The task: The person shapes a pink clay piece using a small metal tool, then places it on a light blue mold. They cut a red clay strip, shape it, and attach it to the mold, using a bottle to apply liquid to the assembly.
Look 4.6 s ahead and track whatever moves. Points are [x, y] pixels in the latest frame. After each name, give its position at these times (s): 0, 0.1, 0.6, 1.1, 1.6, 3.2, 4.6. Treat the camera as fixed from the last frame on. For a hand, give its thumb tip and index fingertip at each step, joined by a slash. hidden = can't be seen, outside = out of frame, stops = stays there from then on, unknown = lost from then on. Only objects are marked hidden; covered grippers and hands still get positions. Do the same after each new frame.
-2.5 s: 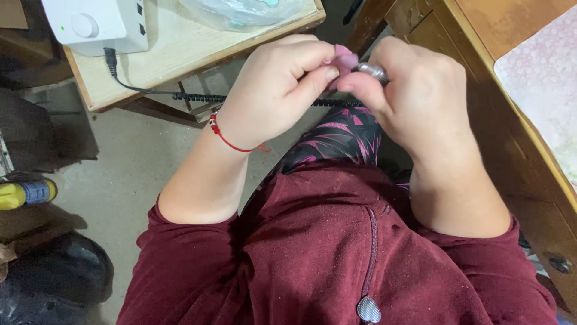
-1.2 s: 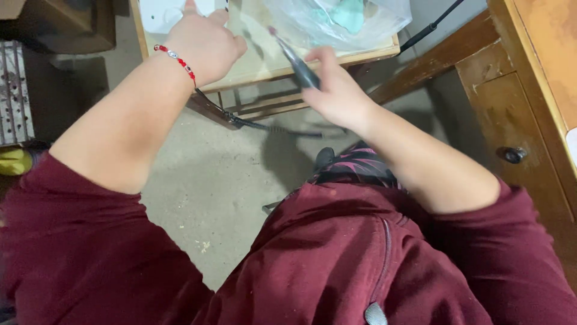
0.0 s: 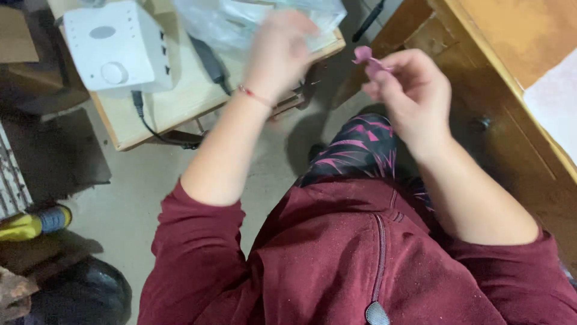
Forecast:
pink clay plate: [371, 61] [410, 77] [561, 170] outside outside outside outside
light blue dental mold: [288, 20] [290, 19] [324, 18] outside outside outside outside
left hand: [292, 45]/[316, 36] [285, 20]/[283, 8] [307, 23]/[332, 4] outside outside outside unknown
right hand: [379, 73]/[381, 69] [416, 86]/[426, 82] outside outside outside outside outside

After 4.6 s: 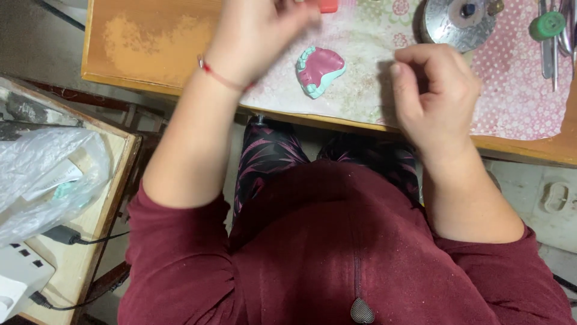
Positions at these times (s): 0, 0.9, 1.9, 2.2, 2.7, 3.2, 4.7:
pink clay plate: [321, 67] [314, 69] [314, 69] [315, 68] [334, 68] stops
light blue dental mold: [320, 72] [312, 72] [311, 71] [311, 71] [338, 74] stops
short red clay strip: hidden [327, 50] [327, 51] [327, 50] [332, 53] hidden outside
long red clay strip: [325, 5] [325, 5] [325, 5] [325, 5] [325, 5] [325, 5] outside
right hand: [399, 61]/[398, 61] [329, 64]/[327, 46] [325, 62]/[324, 46] [326, 61]/[325, 45] [336, 57]/[338, 42] [354, 57]/[358, 23] [493, 12]/outside

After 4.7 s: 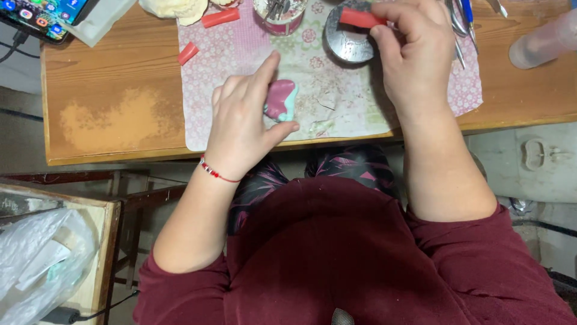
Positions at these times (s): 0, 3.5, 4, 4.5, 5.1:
long red clay strip: [362, 18] [351, 36] [295, 86] [296, 77] [285, 81]
left hand: [297, 130]/[274, 58] [303, 41]/[312, 42] [282, 97]/[279, 83] [259, 103]/[234, 68] [292, 123]/[271, 80]
right hand: [376, 25]/[374, 12] [381, 51]/[372, 48] [307, 92]/[303, 77] [303, 81]/[293, 72] [295, 88]/[280, 78]

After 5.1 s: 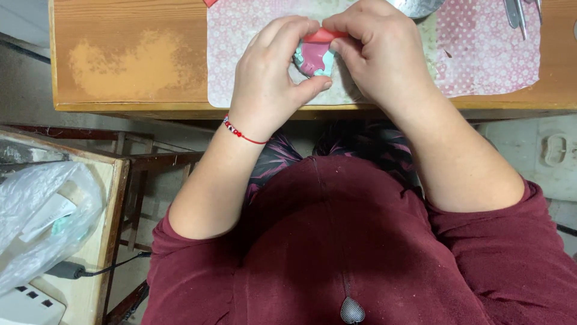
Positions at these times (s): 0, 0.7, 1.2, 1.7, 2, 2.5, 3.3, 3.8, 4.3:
pink clay plate: [314, 57] [316, 56] [318, 54] [259, 21] stops
light blue dental mold: [315, 60] [318, 59] [319, 57] [259, 25] stops
long red clay strip: [323, 36] [330, 34] [328, 31] [347, 59] [380, 73] [374, 74] [385, 72] [375, 54] [342, 47]
left hand: [327, 83]/[314, 28] [330, 79]/[318, 25] [328, 76]/[318, 17] [362, 69]/[337, 18] [383, 73]/[380, 63] [375, 72]/[367, 71] [382, 70]/[386, 62] [386, 58]/[368, 57] [341, 51]/[337, 48]
right hand: [337, 42]/[322, 28] [343, 37]/[325, 23] [343, 36]/[332, 24] [376, 59]/[358, 50] [385, 76]/[367, 66] [381, 74]/[367, 68] [386, 74]/[371, 71] [443, 33]/[446, 18] [513, 6]/outside

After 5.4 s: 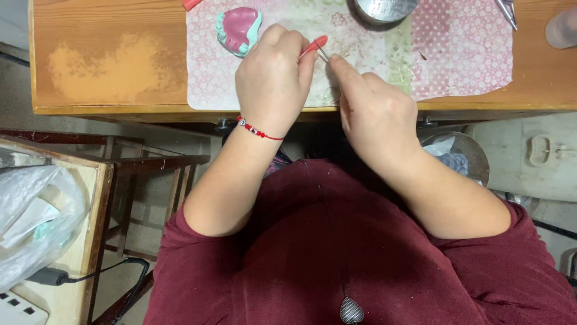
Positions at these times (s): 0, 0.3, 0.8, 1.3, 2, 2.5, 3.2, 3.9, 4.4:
long red clay strip: [314, 46] [314, 45] [314, 46] [315, 45] [315, 44] [297, 43] [358, 53] [365, 57] [341, 43]
flat metal scalpel: [325, 56] [324, 55] [322, 56] [320, 54] [319, 52] [362, 55] [440, 31] stops
left hand: [314, 47]/[299, 58] [314, 48]/[297, 57] [314, 48]/[297, 59] [312, 49]/[298, 57] [312, 53]/[299, 56] [304, 43]/[303, 42] [378, 59]/[372, 38] [376, 51]/[374, 47] [362, 50]/[351, 38]
right hand: [346, 83]/[335, 59] [344, 85]/[335, 58] [347, 85]/[334, 58] [351, 89]/[333, 54] [350, 86]/[330, 54] [368, 64]/[378, 56] [369, 52]/[362, 57] [368, 55]/[360, 63] [504, 10]/outside

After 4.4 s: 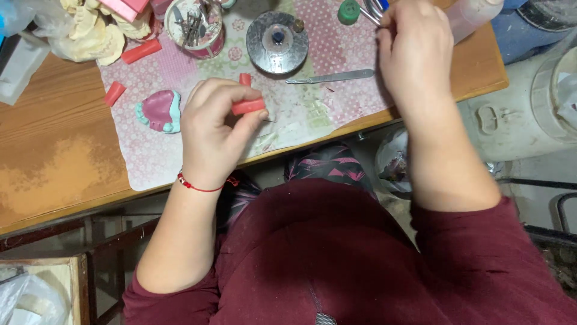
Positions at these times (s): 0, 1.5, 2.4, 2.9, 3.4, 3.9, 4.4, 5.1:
long red clay strip: [248, 107] [250, 109] [293, 16] [296, 15] [277, 17] [263, 15] [286, 22] [288, 55]
double-ended metal spatula: hidden [346, 99] [363, 18] [367, 17] [349, 14] [335, 16] [355, 22] [367, 42]
left hand: [267, 107]/[256, 99] [262, 116]/[261, 95] [237, 116]/[222, 88] [240, 118]/[226, 91] [241, 119]/[226, 91] [242, 118]/[229, 92] [244, 119]/[231, 92] [257, 111]/[228, 67]
right hand: [388, 33]/[391, 25] [284, 111]/[302, 104] [341, 17]/[361, 12] [352, 5]/[362, 15] outside/[346, 11] [320, 8]/[331, 10] [335, 23]/[355, 16] [345, 48]/[369, 37]

